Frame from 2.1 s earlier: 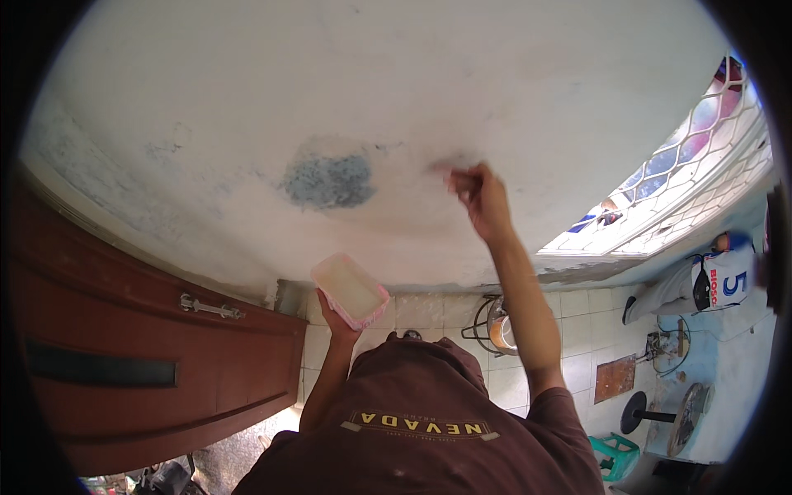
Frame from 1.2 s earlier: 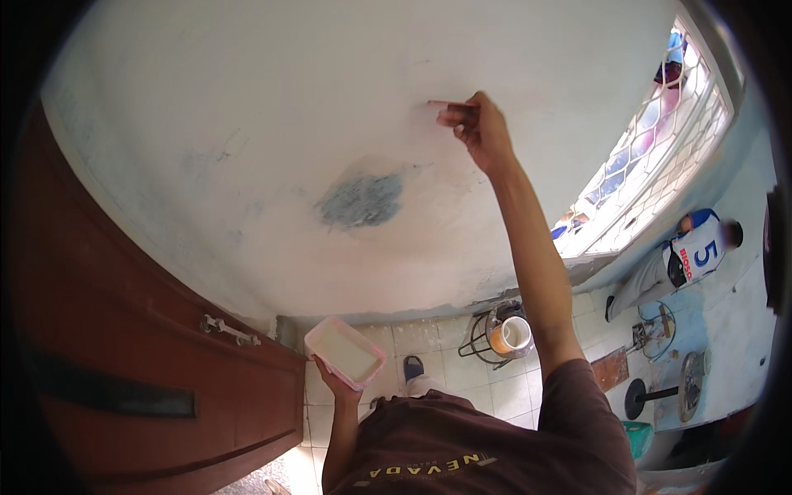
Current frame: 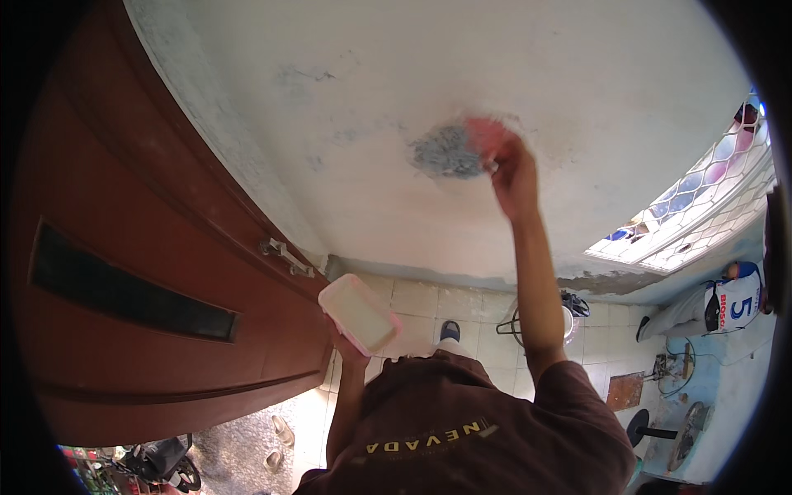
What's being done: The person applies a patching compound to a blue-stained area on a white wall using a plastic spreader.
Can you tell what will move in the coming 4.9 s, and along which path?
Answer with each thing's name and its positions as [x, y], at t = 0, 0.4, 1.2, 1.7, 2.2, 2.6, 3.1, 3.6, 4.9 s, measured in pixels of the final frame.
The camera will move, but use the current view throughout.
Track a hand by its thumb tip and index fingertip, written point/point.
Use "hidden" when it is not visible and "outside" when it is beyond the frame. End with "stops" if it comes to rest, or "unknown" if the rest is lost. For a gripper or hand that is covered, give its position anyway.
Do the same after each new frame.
pink plastic tub: [360, 314] [388, 294] [392, 322] [401, 306] [417, 314] [413, 314] [414, 316] stops
red plastic spreader: [488, 136] [438, 275] [406, 300] [404, 310] [413, 297] [421, 292] [421, 289] [427, 292] [410, 312]
left hand: [325, 317]/[349, 296] [349, 283]/[379, 267] [363, 314]/[391, 292] [373, 310]/[400, 289] [386, 308]/[413, 289] [379, 305]/[408, 285] unknown
right hand: [504, 141]/[482, 138] [452, 276]/[448, 275] [414, 311]/[414, 303] [409, 316]/[407, 304] [420, 301]/[421, 298] [428, 300]/[430, 299] [427, 302]/[429, 290] [430, 300]/[433, 296] [416, 320]/[420, 290]

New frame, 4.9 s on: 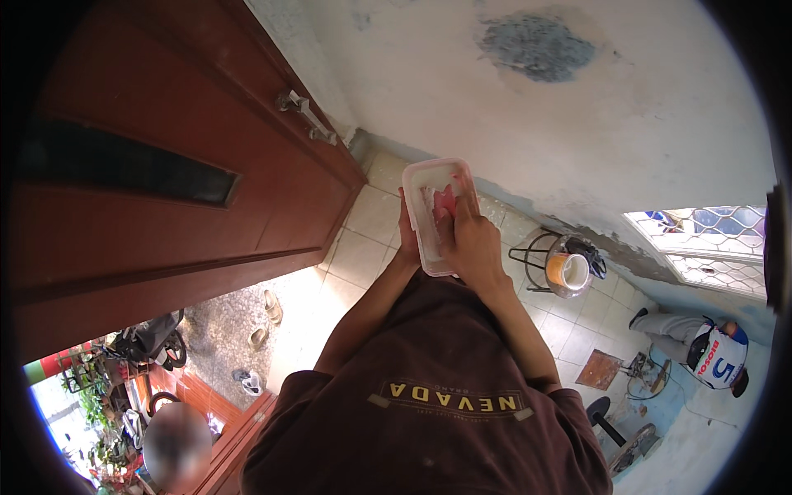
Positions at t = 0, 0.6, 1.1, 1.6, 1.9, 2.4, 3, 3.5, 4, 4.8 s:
pink plastic tub: [436, 213] [433, 212] [442, 200] [436, 205] [442, 206] [440, 206] [443, 203] [463, 197] [440, 160] [401, 131]
red plastic spreader: [443, 204] [453, 195] [441, 196] [437, 199] [443, 195] [447, 195] [491, 196] [524, 197] [518, 121] [424, 27]
left hand: [401, 192]/[446, 182] [402, 188]/[443, 177] [402, 187]/[443, 177] [404, 188]/[440, 174] [402, 188]/[445, 175] [408, 185]/[447, 175] [409, 178]/[455, 170] [428, 173]/[465, 169] [399, 156]/[431, 135] [360, 128]/[395, 109]
right hand: [448, 216]/[462, 182] [455, 205]/[464, 201] [447, 204]/[454, 195] [444, 202]/[453, 198] [450, 202]/[457, 199] [453, 204]/[462, 203] [503, 190]/[506, 181] [543, 195]/[531, 188] [532, 117]/[516, 107] [439, 32]/[424, 25]

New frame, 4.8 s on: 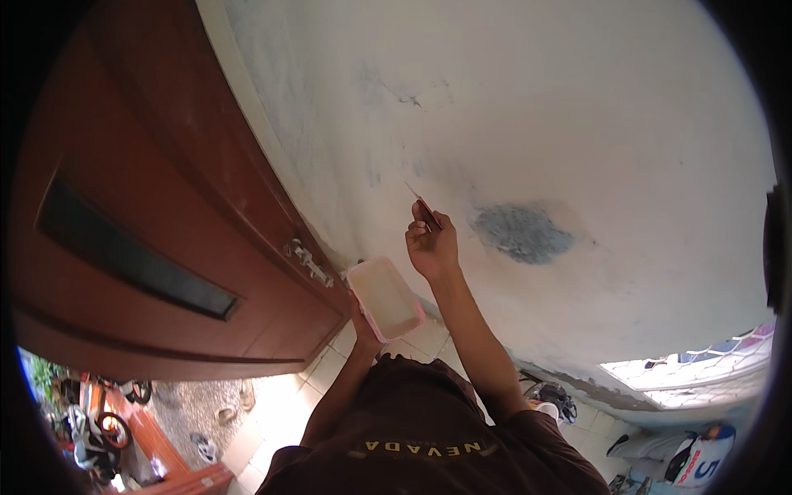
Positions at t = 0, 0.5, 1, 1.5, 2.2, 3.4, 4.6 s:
pink plastic tub: [386, 299] [364, 276] [369, 282] [368, 286] [368, 281] [373, 280] [401, 285]
red plastic spreader: [422, 208] [530, 185] [561, 175] [522, 184] [570, 226] [576, 214] [597, 198]
left hand: [351, 290]/[385, 277] [340, 256]/[375, 256] [345, 257]/[379, 262] [346, 261]/[378, 265] [345, 257]/[377, 260] [345, 259]/[374, 257] [371, 271]/[401, 267]
right hand: [435, 213]/[422, 205] [539, 215]/[530, 194] [566, 205]/[560, 182] [536, 208]/[537, 190] [567, 256]/[568, 239] [575, 246]/[573, 229] [599, 227]/[584, 199]

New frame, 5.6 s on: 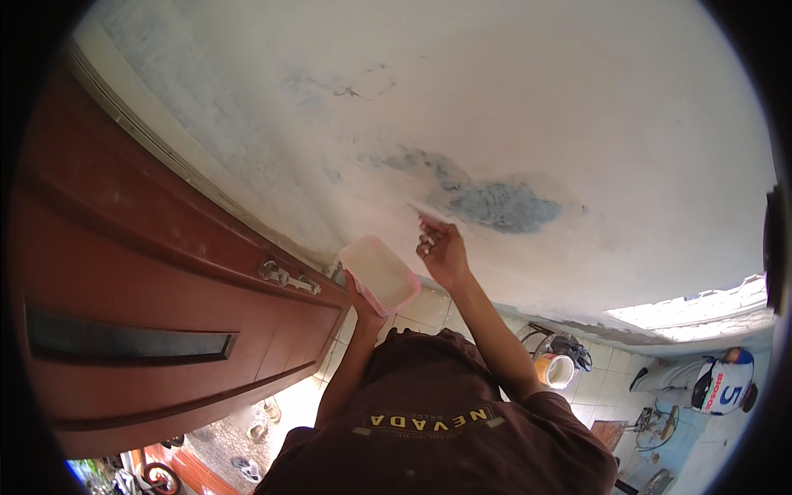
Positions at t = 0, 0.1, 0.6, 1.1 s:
pink plastic tub: [380, 275] [378, 274] [372, 280] [360, 291]
red plastic spreader: [429, 220] [452, 195] [430, 236] [523, 205]
right hand: [448, 220]/[434, 217] [473, 201]/[457, 192] [452, 233]/[438, 231] [539, 212]/[520, 183]

